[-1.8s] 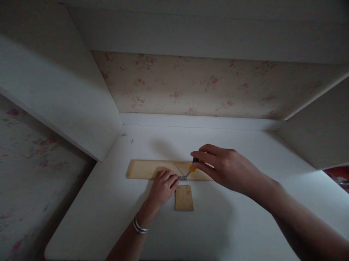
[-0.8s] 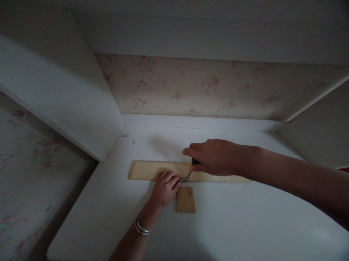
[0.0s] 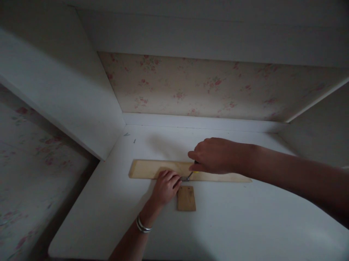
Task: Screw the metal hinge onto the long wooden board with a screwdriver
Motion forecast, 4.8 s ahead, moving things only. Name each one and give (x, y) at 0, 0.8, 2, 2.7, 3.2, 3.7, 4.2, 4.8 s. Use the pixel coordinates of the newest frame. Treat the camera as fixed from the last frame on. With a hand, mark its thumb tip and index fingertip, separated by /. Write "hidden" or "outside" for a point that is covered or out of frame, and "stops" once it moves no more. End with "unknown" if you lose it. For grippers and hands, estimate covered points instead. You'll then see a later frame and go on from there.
right hand: (194, 167)/(195, 160) (198, 167)/(191, 157) (197, 171)/(196, 158) (200, 174)/(191, 161) (199, 172)/(194, 159) stops

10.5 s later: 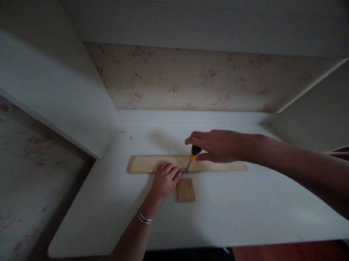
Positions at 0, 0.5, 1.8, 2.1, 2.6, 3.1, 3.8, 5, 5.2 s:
right hand: (197, 157)/(193, 148) (196, 153)/(196, 147) (196, 154)/(198, 146) (194, 154)/(199, 143) (194, 153)/(200, 142) (194, 150)/(198, 144) (195, 153)/(198, 143) stops

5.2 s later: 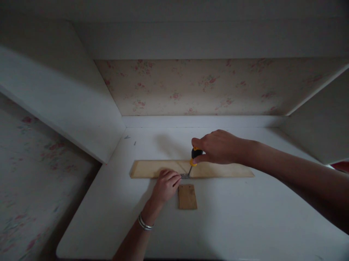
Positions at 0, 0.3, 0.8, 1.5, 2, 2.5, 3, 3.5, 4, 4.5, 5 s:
yellow and black screwdriver: (194, 159) (195, 160) (197, 159) (194, 160) (196, 152) (206, 190) (192, 223) (190, 217) (187, 215) (186, 215) (220, 168)
small metal screw: (135, 144) (135, 144) (135, 144) hidden hidden (153, 170) (159, 181) (159, 178) (156, 174) (158, 173) (179, 165)
left hand: (180, 180)/(183, 179) (162, 164)/(162, 164) (136, 146)/(130, 147) (135, 145)/(133, 145) (141, 143)/(141, 148) (154, 169)/(155, 173) (158, 181)/(161, 185) (159, 179)/(162, 182) (155, 177)/(158, 181) (156, 175)/(160, 177) (175, 178)/(177, 176)
right hand: (195, 161)/(199, 148) (193, 159)/(194, 147) (195, 156)/(197, 146) (190, 153)/(195, 147) (195, 140)/(199, 137) (225, 198)/(211, 188) (211, 240)/(196, 227) (207, 234)/(192, 222) (200, 244)/(194, 218) (197, 245)/(196, 220) (241, 172)/(241, 163)

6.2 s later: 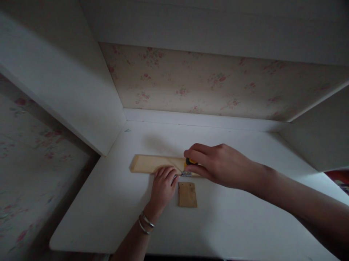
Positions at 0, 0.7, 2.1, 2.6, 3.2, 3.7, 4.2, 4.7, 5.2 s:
right hand: (190, 167)/(189, 159) (186, 160)/(192, 149) (190, 162)/(190, 150) (192, 159)/(182, 148) (186, 165)/(186, 147) (184, 161)/(189, 146) (185, 165)/(189, 147) (185, 168)/(187, 147) (186, 167)/(191, 148)

